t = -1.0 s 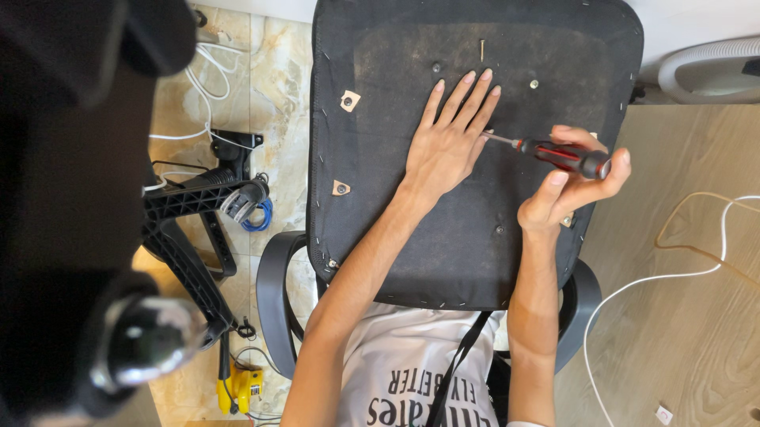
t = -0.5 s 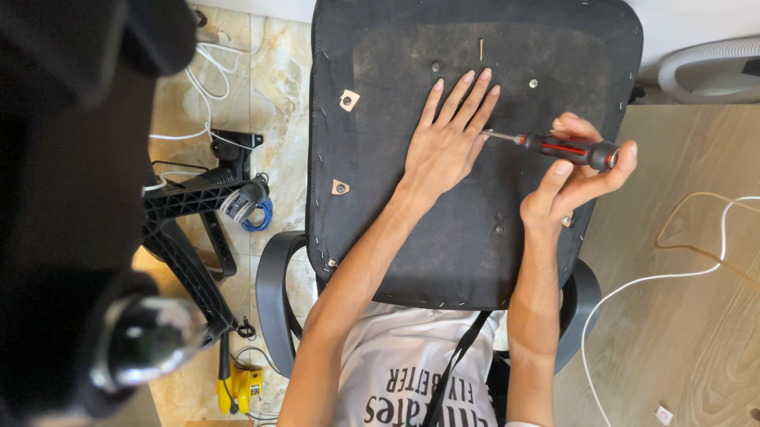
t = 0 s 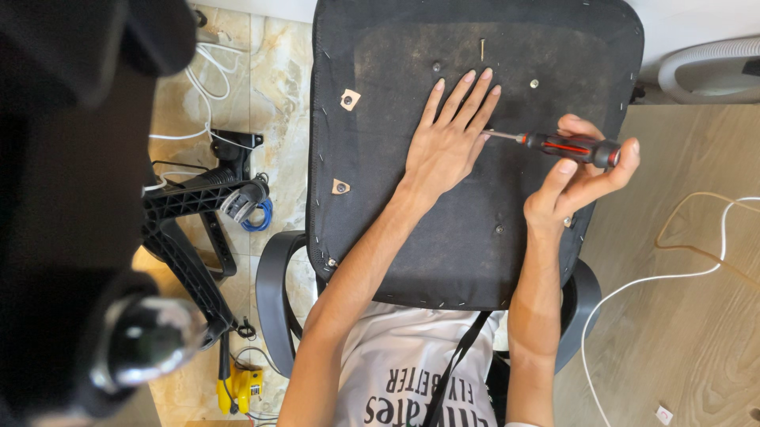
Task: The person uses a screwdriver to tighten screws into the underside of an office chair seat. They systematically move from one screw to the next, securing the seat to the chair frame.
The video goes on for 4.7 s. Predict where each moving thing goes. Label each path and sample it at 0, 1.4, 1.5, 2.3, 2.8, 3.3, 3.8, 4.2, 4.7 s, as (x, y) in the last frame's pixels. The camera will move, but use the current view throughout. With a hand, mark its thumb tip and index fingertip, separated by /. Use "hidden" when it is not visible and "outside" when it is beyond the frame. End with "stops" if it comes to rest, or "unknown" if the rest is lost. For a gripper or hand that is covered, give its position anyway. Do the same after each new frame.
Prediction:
right hand: (565, 159)/(630, 145) (540, 162)/(609, 153) (551, 160)/(622, 143) (549, 157)/(620, 138) (541, 155)/(614, 141) (554, 156)/(623, 140) (553, 155)/(625, 138) (559, 154)/(629, 136) (547, 159)/(613, 148)

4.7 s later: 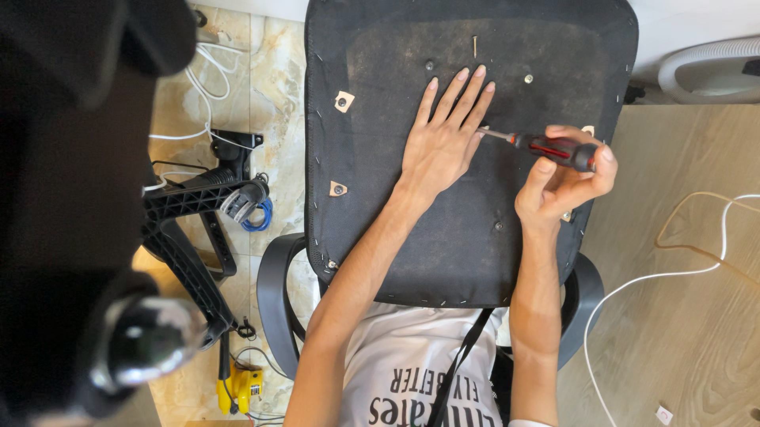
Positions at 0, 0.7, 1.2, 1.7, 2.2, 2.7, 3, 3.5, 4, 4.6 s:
red and black screwdriver: (545, 147) (548, 141) (549, 140) (552, 139) (542, 155) (530, 167) (540, 157) (542, 157) (547, 150) (533, 154)
right hand: (545, 158)/(610, 146) (555, 154)/(621, 139) (560, 149)/(628, 134) (563, 150)/(636, 138) (538, 169)/(608, 166) (522, 180)/(584, 177) (541, 174)/(603, 162) (540, 173)/(612, 160) (552, 166)/(621, 151) (532, 168)/(590, 157)

